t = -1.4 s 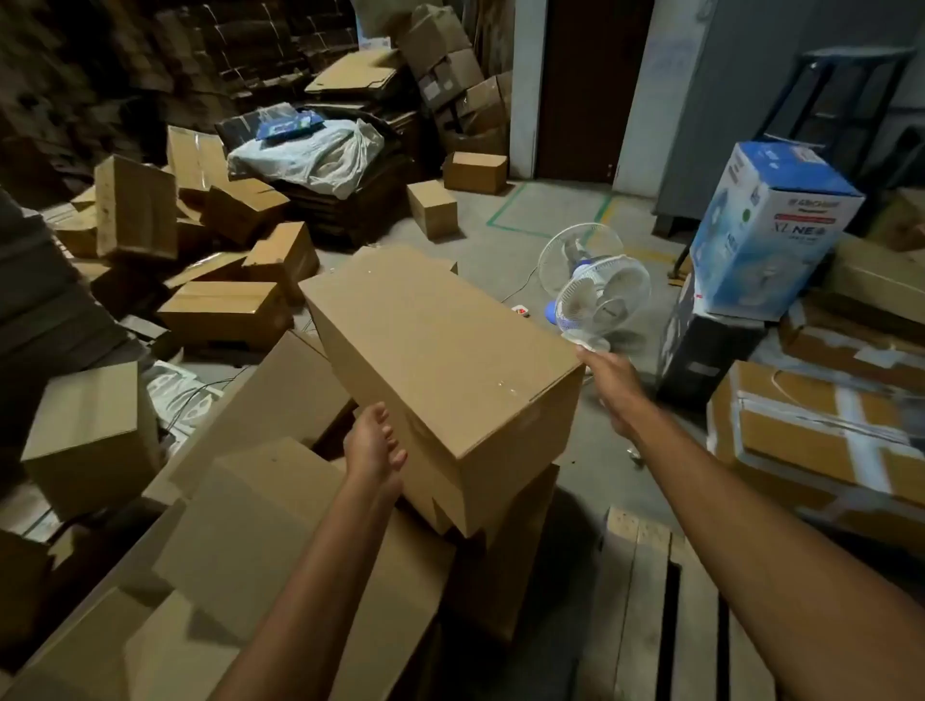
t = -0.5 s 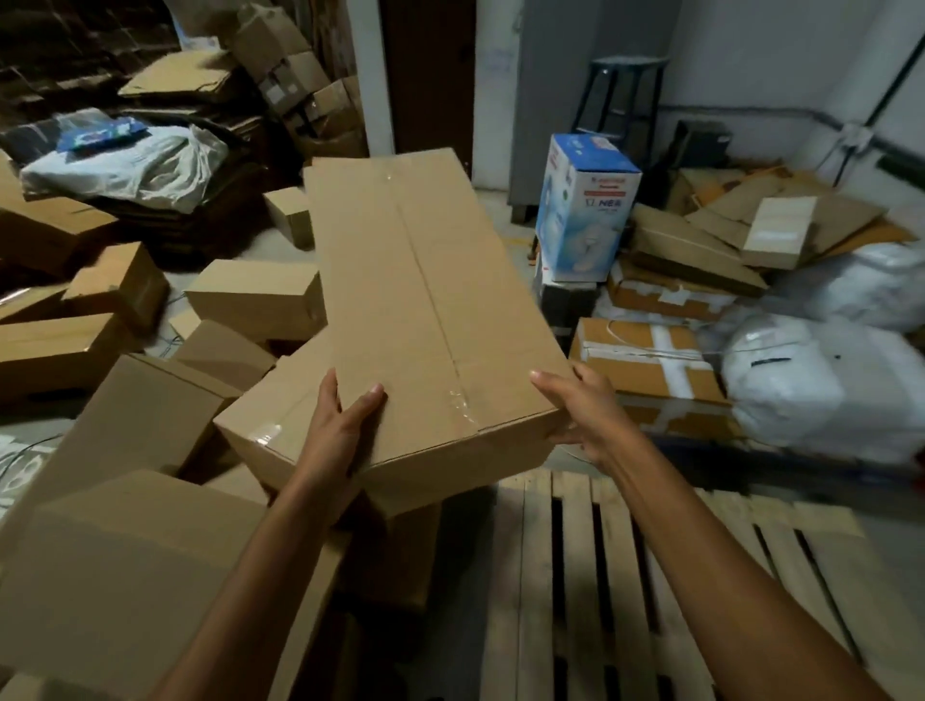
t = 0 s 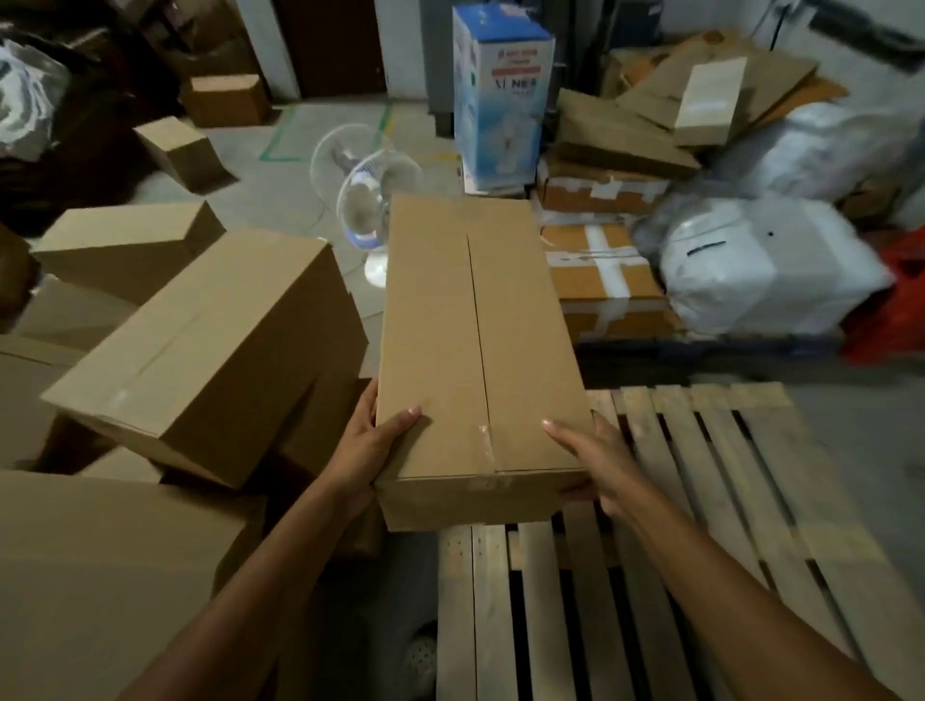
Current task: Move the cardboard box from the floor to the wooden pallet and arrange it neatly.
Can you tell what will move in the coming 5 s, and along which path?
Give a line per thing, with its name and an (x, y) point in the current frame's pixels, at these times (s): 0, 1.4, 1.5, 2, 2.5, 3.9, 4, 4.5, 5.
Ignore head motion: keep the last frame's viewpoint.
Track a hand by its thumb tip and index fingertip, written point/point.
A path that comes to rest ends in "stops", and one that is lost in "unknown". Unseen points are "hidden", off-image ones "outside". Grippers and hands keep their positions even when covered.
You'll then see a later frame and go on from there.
brown cardboard box: (477, 358) (471, 439) (470, 442) (469, 442) (463, 452) stops
left hand: (419, 412)/(395, 375) (437, 497)/(420, 472) (437, 501)/(420, 474) (436, 493)/(425, 480) (430, 430)/(416, 403) unknown
right hand: (540, 422)/(560, 409) (500, 495)/(526, 494) (498, 496)/(526, 493) (500, 497)/(522, 490) (522, 453)/(546, 428) outside outside outside outside

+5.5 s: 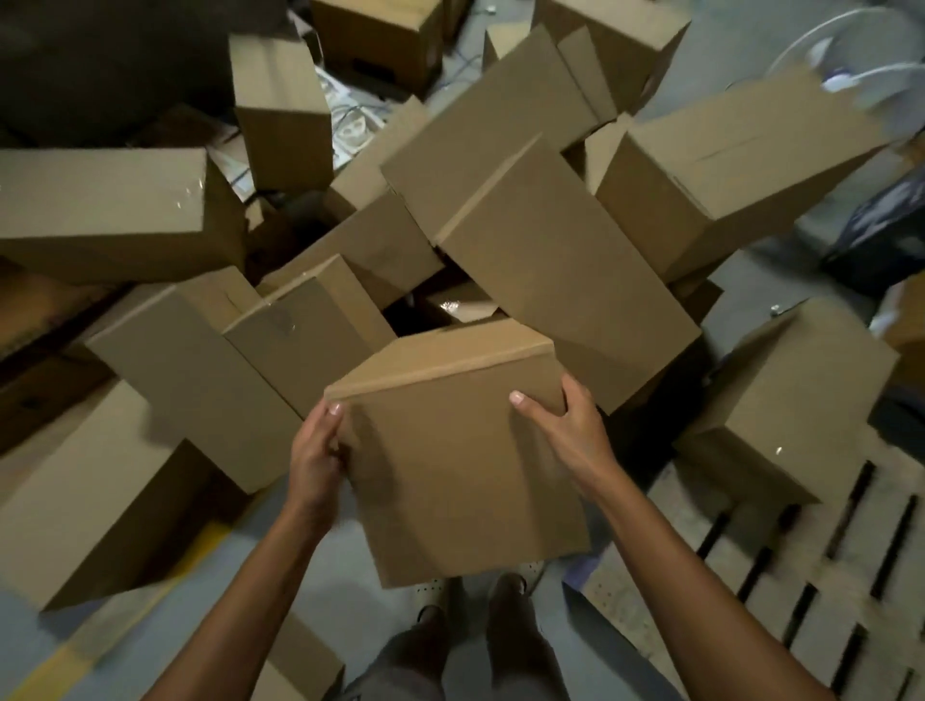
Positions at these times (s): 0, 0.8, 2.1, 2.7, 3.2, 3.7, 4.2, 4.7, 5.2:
brown cardboard box: (455, 448) outside outside outside outside outside (900, 489) (900, 486) (902, 482)
left hand: (338, 409)/(355, 395) outside outside outside outside outside (833, 538)/(861, 487) (822, 521)/(849, 477) (805, 513)/(839, 478)
right hand: (511, 391)/(537, 363) outside outside outside outside outside outside stops

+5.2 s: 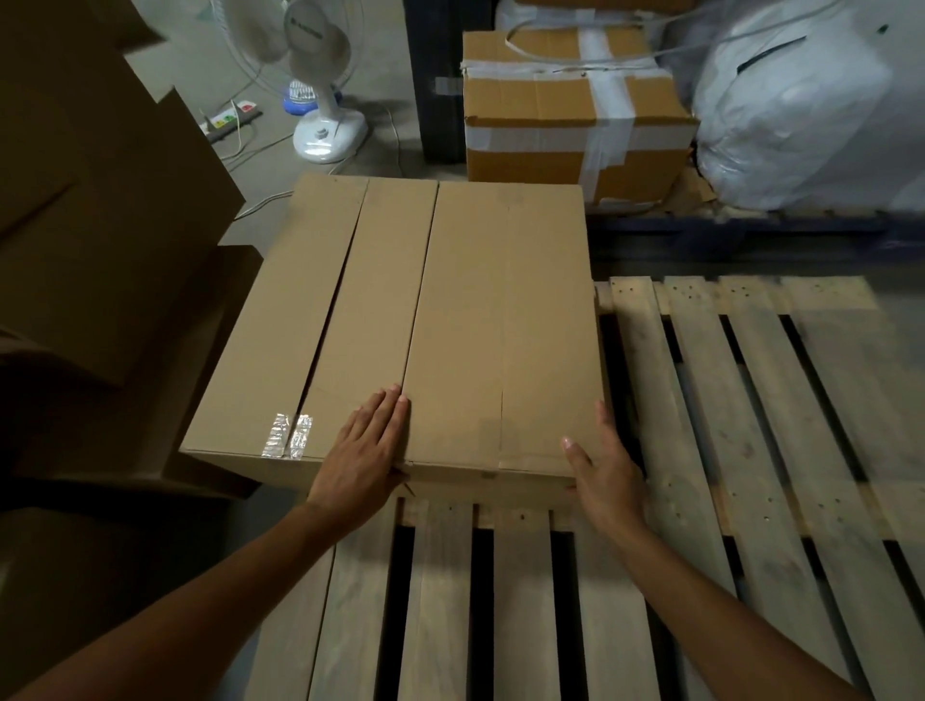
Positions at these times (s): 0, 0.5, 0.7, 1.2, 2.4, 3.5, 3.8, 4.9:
left hand: (404, 483)/(399, 399) (388, 458)/(387, 382) (389, 460)/(392, 383) (401, 464)/(398, 388) (310, 156)/outside unknown
right hand: (567, 441)/(605, 400) (556, 424)/(578, 379) (558, 433)/(581, 386) (561, 437)/(585, 387) (800, 121)/(801, 73) unknown

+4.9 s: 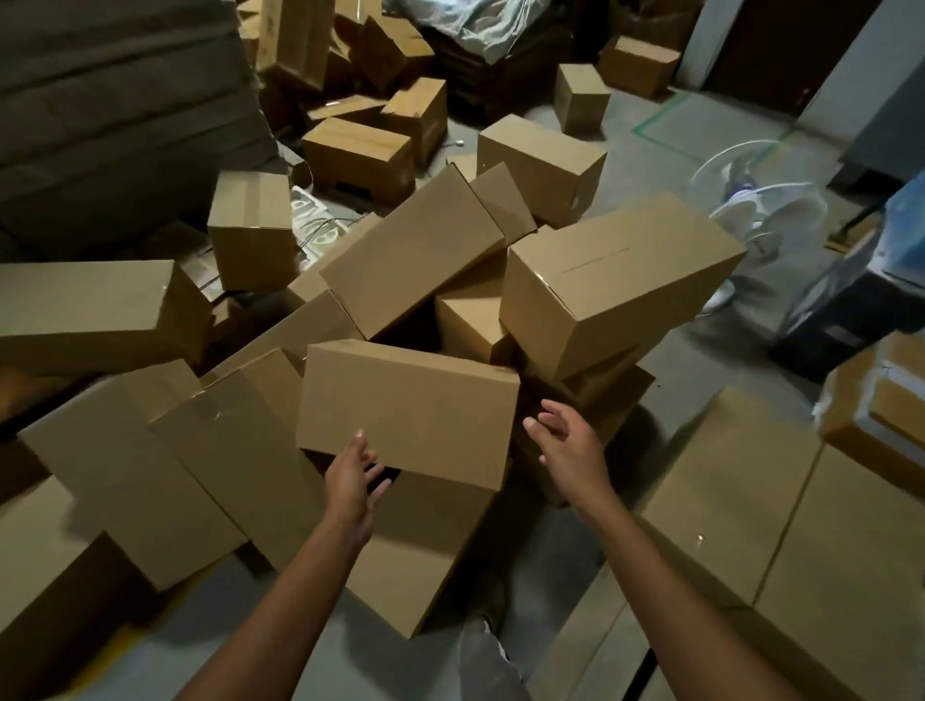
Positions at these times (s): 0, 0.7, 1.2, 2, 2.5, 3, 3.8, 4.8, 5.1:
brown cardboard box: (409, 412) (417, 381) (420, 384) (416, 392) (379, 477) outside hidden outside outside
left hand: (363, 437)/(370, 443) (460, 344)/(441, 385) (462, 391)/(414, 420) (380, 409)/(379, 419) (279, 376)/(317, 386) (357, 411)/(396, 435) outside outside outside
right hand: (528, 418)/(541, 397) (512, 370)/(515, 364) (505, 398)/(515, 388) (474, 400)/(487, 403) (470, 409)/(489, 398) (648, 684)/(650, 608) unknown

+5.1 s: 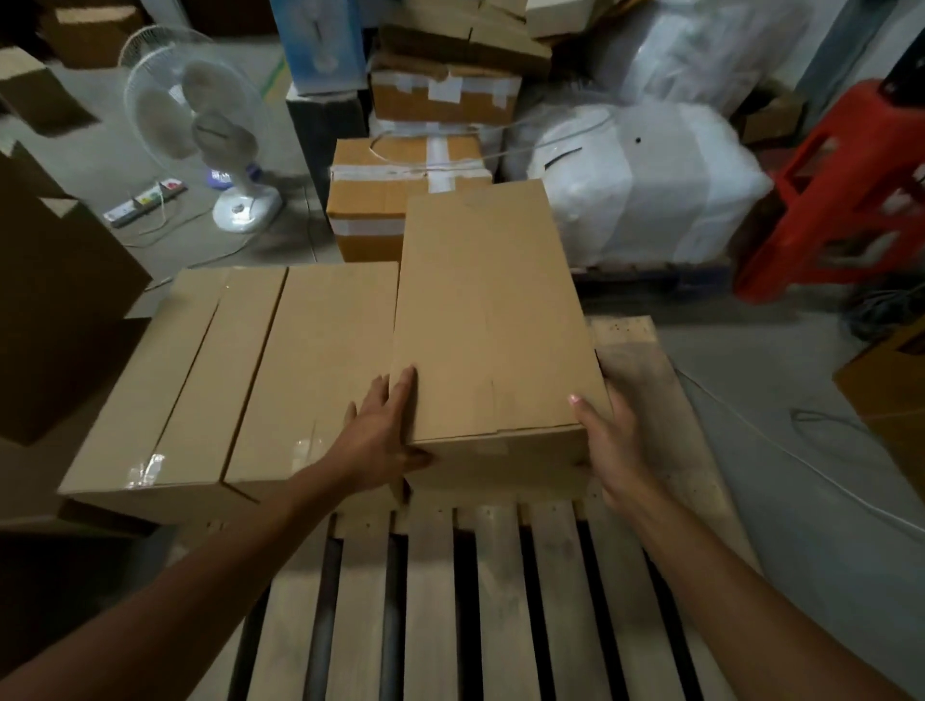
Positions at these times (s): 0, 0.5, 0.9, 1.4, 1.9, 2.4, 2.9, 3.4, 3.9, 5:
brown cardboard box: (491, 332) (471, 389) (464, 378) (461, 374) (460, 371) stops
left hand: (439, 455)/(405, 358) (413, 510)/(400, 429) (408, 494)/(380, 422) (403, 480)/(384, 424) (404, 484)/(383, 424) (403, 480)/(388, 425) (407, 453)/(387, 395) (251, 288)/(238, 190) unknown
right hand: (568, 395)/(579, 379) (522, 462)/(544, 441) (515, 451)/(539, 420) (512, 444)/(538, 414) (503, 450)/(510, 412) (475, 461)/(496, 423) (463, 441)/(487, 395) (399, 337)/(490, 212) unknown

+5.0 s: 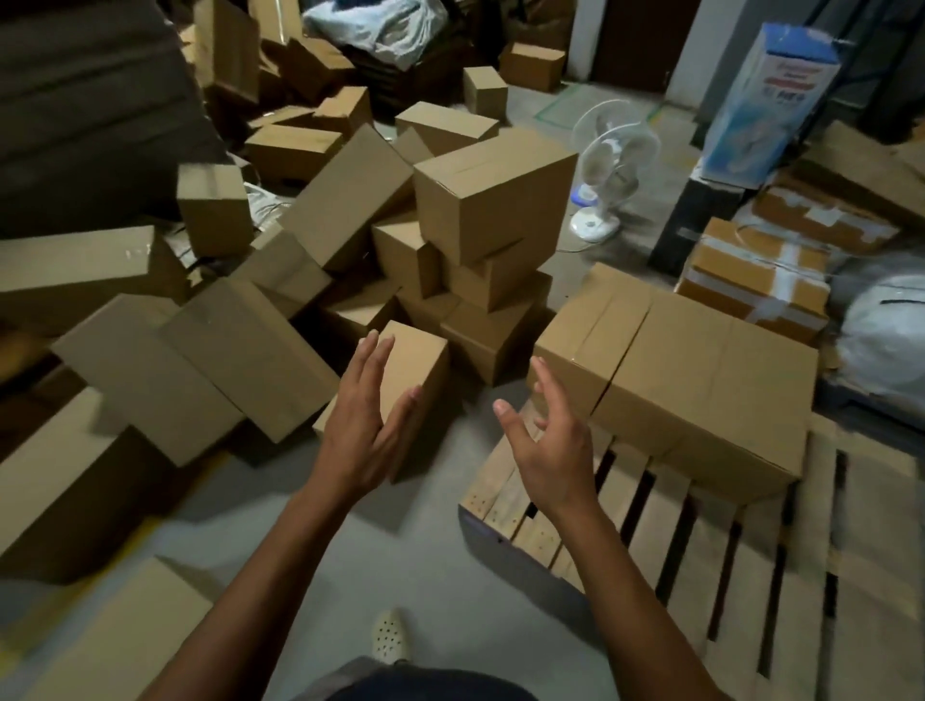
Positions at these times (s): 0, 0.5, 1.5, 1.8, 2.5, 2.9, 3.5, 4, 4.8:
brown cardboard box: (494, 188) (494, 188) (494, 188) (494, 188) (496, 179) (518, 171) (728, 178) outside outside
left hand: (415, 382)/(387, 330) (322, 283)/(306, 248) (395, 122)/(389, 123) (421, 122)/(416, 124) (443, 160)/(434, 176) (473, 137)/(464, 149) (601, 164)/(619, 141) (865, 226)/(891, 221) outside
right hand: (498, 396)/(533, 350) (373, 326)/(415, 296) (465, 159)/(481, 152) (472, 156)/(486, 158) (480, 185)/(495, 210) (538, 156)/(552, 163) (720, 209)/(755, 213) outside outside

